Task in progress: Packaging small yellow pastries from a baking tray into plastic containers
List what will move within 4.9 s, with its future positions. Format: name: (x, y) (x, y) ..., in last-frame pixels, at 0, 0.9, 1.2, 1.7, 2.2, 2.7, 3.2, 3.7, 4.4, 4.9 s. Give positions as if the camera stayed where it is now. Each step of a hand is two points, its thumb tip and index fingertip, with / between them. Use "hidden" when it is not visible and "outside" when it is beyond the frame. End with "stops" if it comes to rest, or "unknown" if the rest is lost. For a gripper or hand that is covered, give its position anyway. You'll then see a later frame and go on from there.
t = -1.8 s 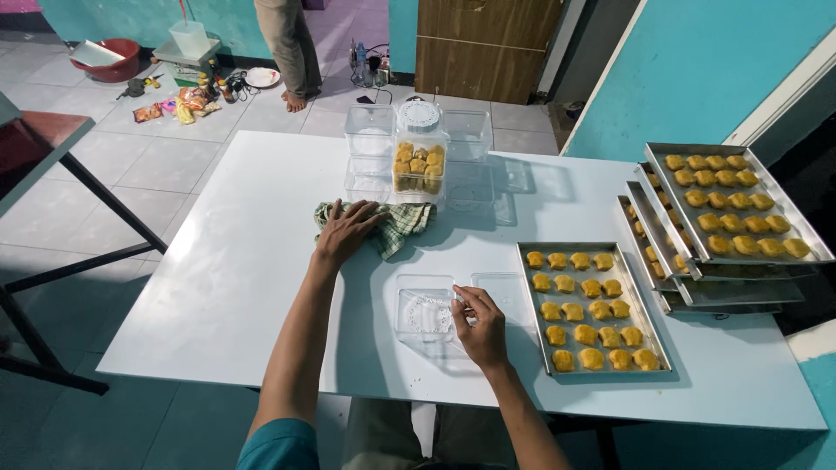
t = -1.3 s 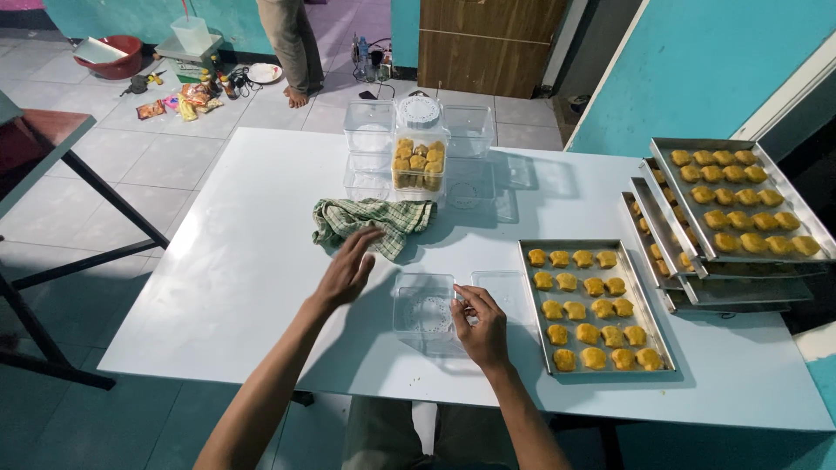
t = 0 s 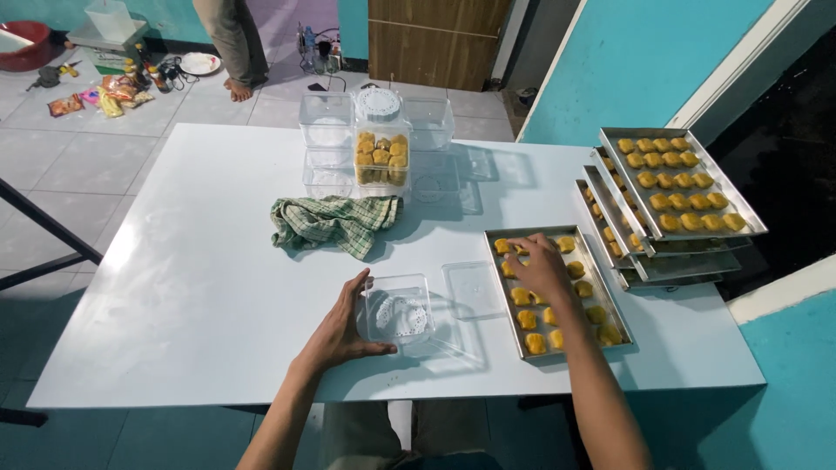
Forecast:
yellow pastry: (503, 245) (502, 241) (417, 272) (380, 301) (375, 300) stops
right hand: (512, 257)/(509, 245) (500, 252)/(511, 238) (422, 289)/(422, 267) (382, 310)/(390, 296) (380, 311)/(385, 293) (384, 308)/(390, 293) (383, 306)/(389, 292) (407, 294)/(407, 284) (511, 280)/(518, 261) (507, 280)/(518, 265)

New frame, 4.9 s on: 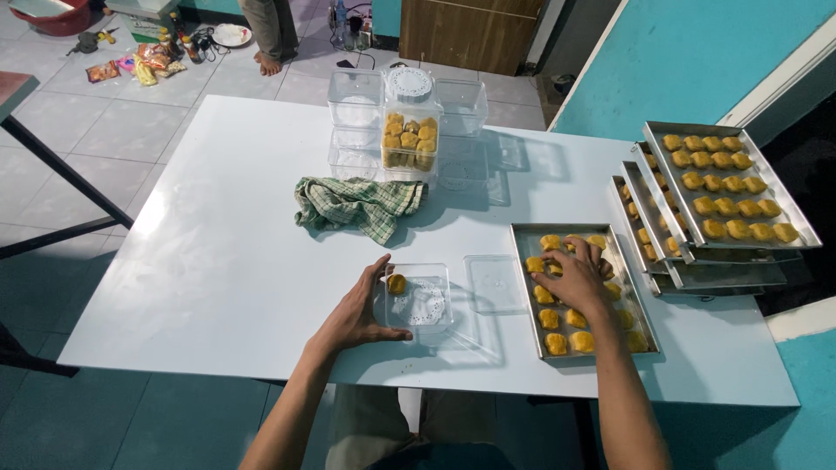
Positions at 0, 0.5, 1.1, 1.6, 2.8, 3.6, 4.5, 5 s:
yellow pastry: (534, 264) (482, 256) (396, 283) stops
right hand: (532, 276)/(544, 261) (486, 271)/(495, 254) (397, 295)/(411, 278) (398, 293)/(407, 276) (403, 291)/(411, 279) (403, 291)/(411, 279) (551, 303)/(554, 288) (546, 299)/(550, 285)

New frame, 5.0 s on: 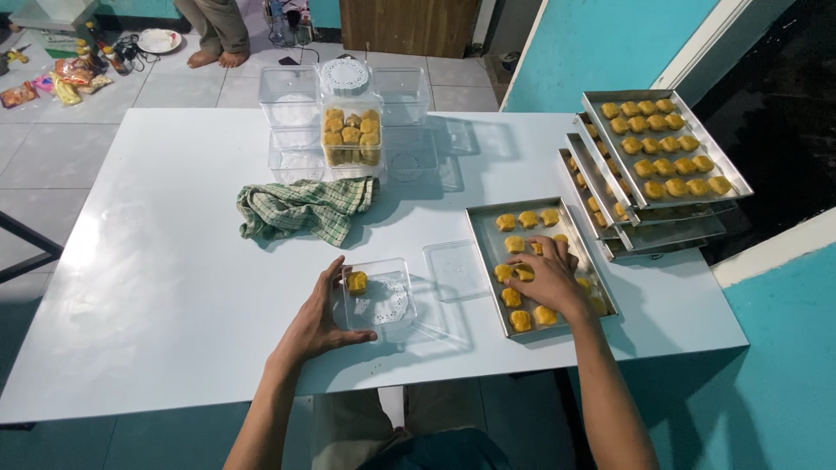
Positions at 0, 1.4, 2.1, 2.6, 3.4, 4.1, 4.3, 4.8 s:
yellow pastry: (504, 272) (372, 279) (351, 282) stops
left hand: (371, 342)/(343, 255) (371, 345)/(341, 256) (367, 344)/(341, 255) (366, 342)/(340, 255) (365, 343)/(340, 255) (367, 340)/(350, 275) (367, 341)/(348, 271) (367, 339)/(344, 267)
right hand: (507, 279)/(510, 265) (378, 289)/(384, 271) (355, 292)/(364, 273) (360, 292)/(370, 274) (362, 288)/(371, 273) (367, 292)/(372, 276) (399, 289)/(398, 278) (516, 308)/(518, 289)

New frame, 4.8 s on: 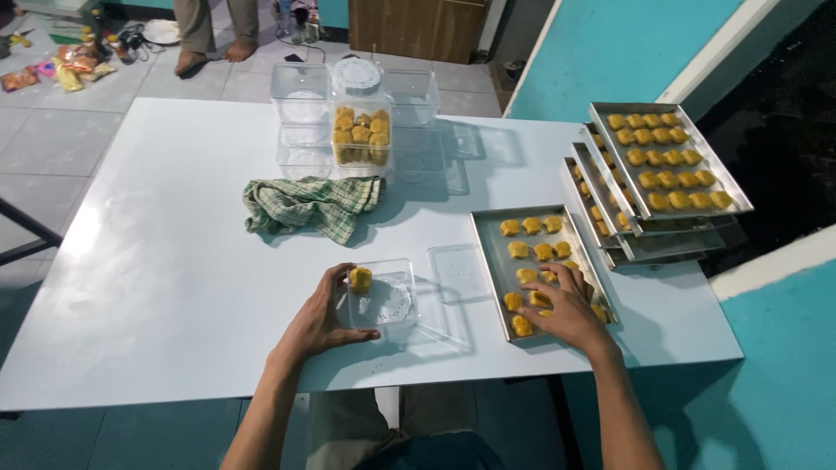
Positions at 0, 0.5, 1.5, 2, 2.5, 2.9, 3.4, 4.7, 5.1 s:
yellow pastry: (512, 300) (515, 293) (379, 277) (359, 275) stops
right hand: (521, 311)/(523, 292) (518, 300)/(520, 290) (385, 290)/(392, 270) (362, 286)/(374, 268) stops

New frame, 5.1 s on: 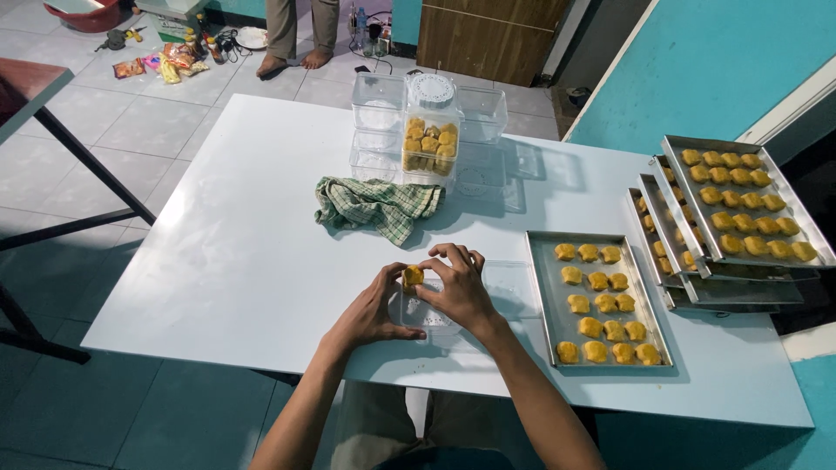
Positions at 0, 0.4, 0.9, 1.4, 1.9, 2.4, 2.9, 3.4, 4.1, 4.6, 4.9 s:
yellow pastry: (413, 275) (412, 276) (413, 276) (412, 276) (411, 276) (411, 275) (412, 275) (413, 275) (441, 279) (435, 287) (430, 286)
right hand: (412, 288)/(422, 270) (415, 290)/(425, 270) (416, 289)/(425, 271) (415, 287)/(425, 271) (414, 288)/(424, 271) (414, 288)/(423, 270) (413, 289)/(424, 270) (409, 287)/(426, 271) (438, 291)/(456, 273) (435, 295)/(446, 284) (430, 294)/(443, 284)

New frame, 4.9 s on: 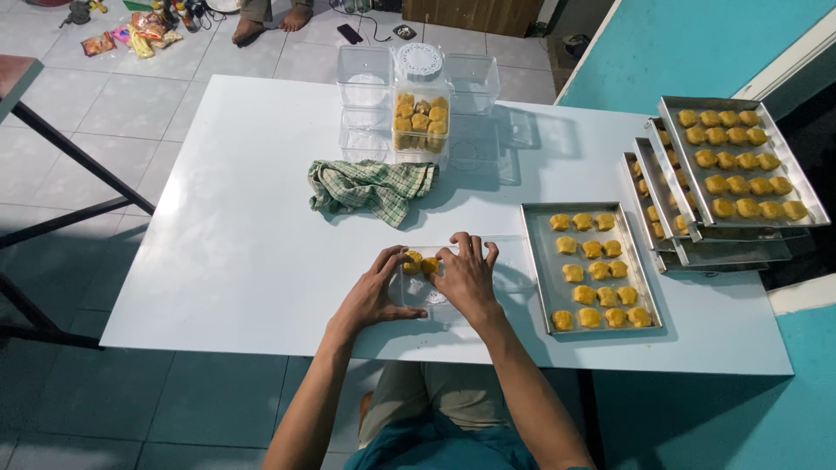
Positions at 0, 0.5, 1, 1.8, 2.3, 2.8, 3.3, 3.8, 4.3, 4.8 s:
yellow pastry: (563, 320) (563, 320) (563, 320) (562, 306) (558, 298) (442, 266) (432, 264) stops
right hand: (430, 273)/(442, 262) (433, 272)/(443, 260) (546, 311)/(551, 298) (563, 318)/(571, 304) (551, 304)/(572, 300) (445, 276)/(455, 263) (435, 270)/(445, 260) (436, 270)/(443, 257) (439, 272)/(446, 262) (490, 280)/(494, 269)

